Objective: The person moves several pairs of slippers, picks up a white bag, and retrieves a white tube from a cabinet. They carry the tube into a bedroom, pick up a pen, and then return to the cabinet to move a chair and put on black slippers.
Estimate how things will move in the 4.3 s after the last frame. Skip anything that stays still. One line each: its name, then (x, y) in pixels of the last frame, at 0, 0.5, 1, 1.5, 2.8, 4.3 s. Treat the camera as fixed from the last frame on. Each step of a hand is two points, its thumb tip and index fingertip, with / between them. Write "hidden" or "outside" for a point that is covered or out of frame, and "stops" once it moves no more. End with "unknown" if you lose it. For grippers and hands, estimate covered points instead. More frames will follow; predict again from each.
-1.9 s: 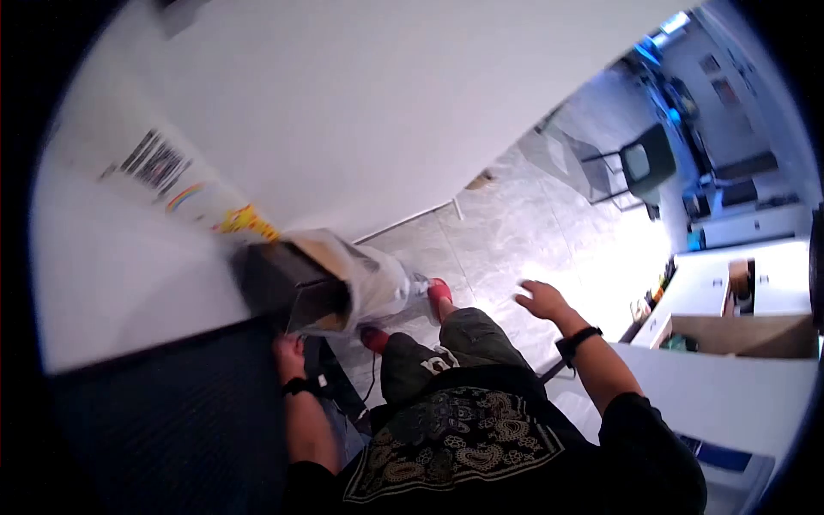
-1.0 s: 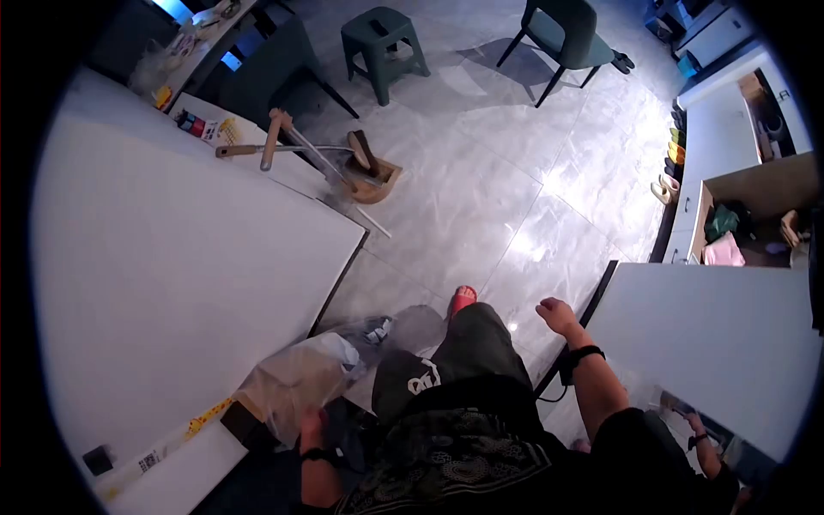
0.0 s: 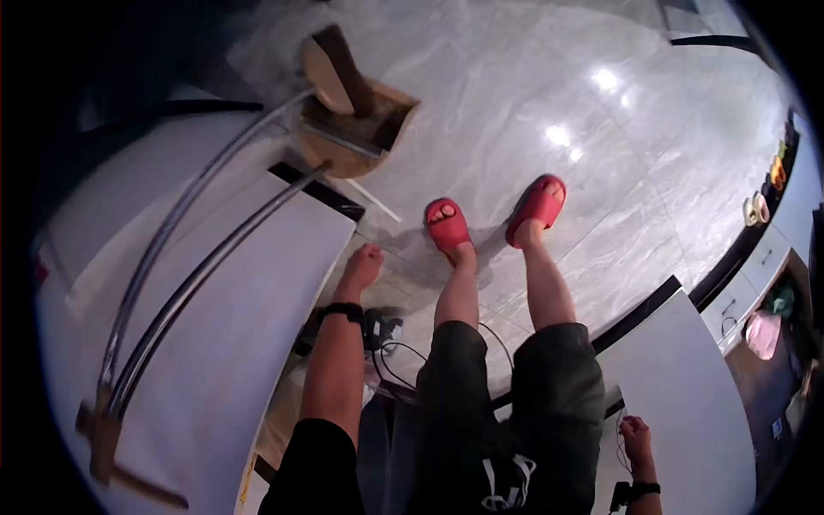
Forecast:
white tube: (375, 201) (375, 201) (384, 256) hidden hidden hidden
left hand: (382, 255)/(378, 251) (404, 233)/(401, 233) (373, 341)/(372, 335) unknown
right hand: (625, 421)/(625, 420) (644, 398)/(643, 398) (714, 351)/(708, 349) unknown

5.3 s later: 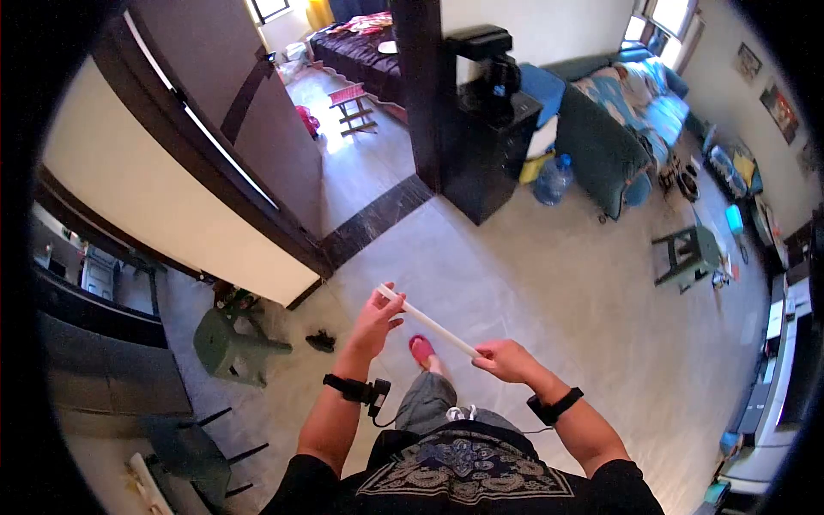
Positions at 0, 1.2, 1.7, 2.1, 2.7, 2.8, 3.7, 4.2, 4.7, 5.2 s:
white tube: (431, 323) (351, 83) (363, 59) (359, 49) (350, 50) (344, 52) (334, 52) (328, 48) (313, 46) (285, 45)
left hand: (399, 300)/(397, 292) (267, 114)/(269, 115) (273, 78)/(273, 81) (268, 78)/(269, 83) (269, 84)/(267, 91) (269, 85)/(267, 91) (268, 89)/(269, 95) (258, 79)/(258, 83) (248, 76)/(247, 81) (231, 77)/(231, 81)
right hand: (475, 363)/(476, 357) (370, 81)/(369, 85) (376, 56)/(375, 59) (371, 44)/(371, 47) (360, 44)/(360, 46) (355, 44)/(355, 46) (340, 43)/(340, 44) (334, 39)/(334, 41) (319, 39)/(317, 40) (290, 41)/(290, 42)

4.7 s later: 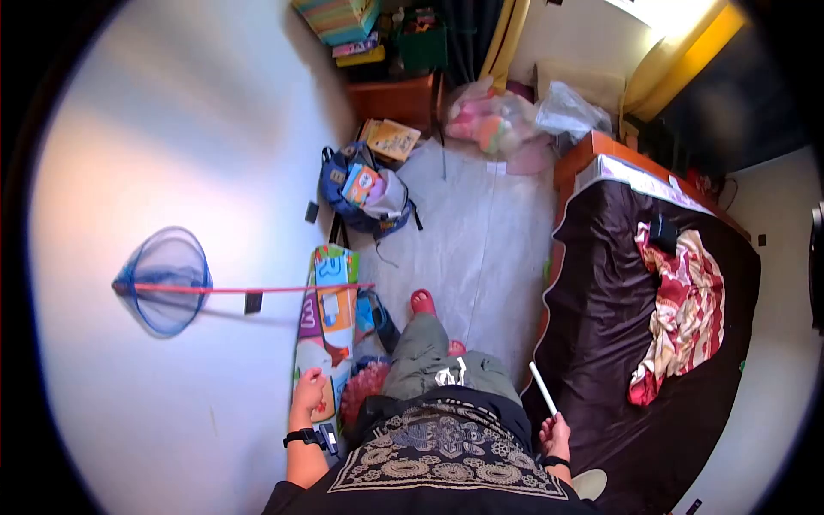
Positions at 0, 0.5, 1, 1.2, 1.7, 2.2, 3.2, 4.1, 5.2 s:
white tube: (543, 390) (531, 237) outside outside hidden hidden hidden hidden hidden
left hand: (323, 375)/(320, 371) (292, 256)/(291, 256) (286, 268)/(287, 270) (304, 273)/(305, 279) (469, 328)/(469, 336) (607, 461)/(599, 475) outside outside (458, 503)/(460, 498)
right hand: (560, 412)/(552, 418) (550, 258)/(547, 264) outside outside (298, 23)/(294, 25) (172, 92)/(141, 126) unknown

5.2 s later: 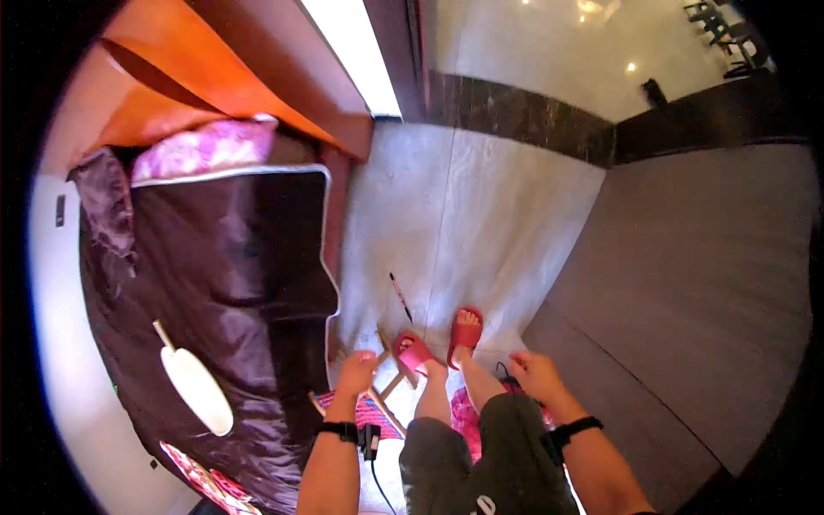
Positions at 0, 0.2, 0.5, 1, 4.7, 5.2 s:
left hand: (373, 361)/(371, 359) (394, 324)/(394, 320) (406, 312)/(406, 305) (407, 313)/(407, 311) outside (610, 509)/(611, 496)
right hand: (511, 365)/(512, 359) (501, 362)/(503, 359) (495, 349)/(498, 347) (502, 353)/(504, 347) outside outside/(437, 514)

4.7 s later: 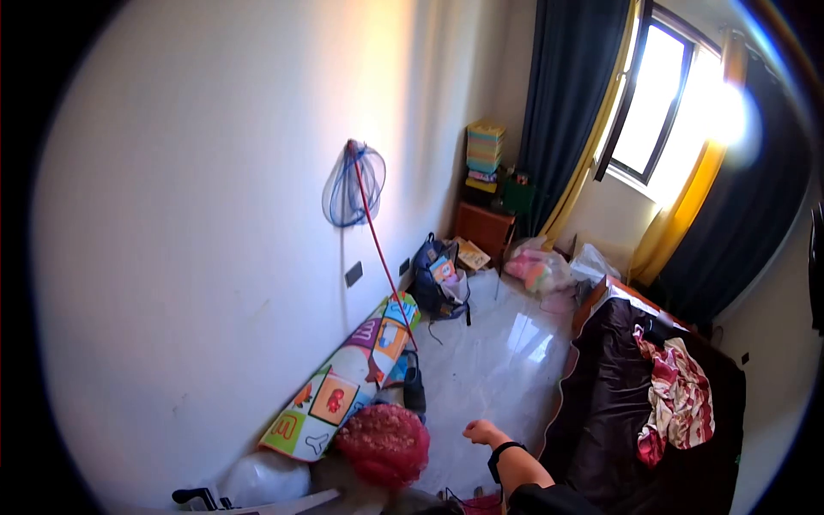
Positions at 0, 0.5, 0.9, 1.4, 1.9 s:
right hand: (462, 441)/(466, 438) (444, 480)/(447, 480) (435, 479)/(437, 479) unknown

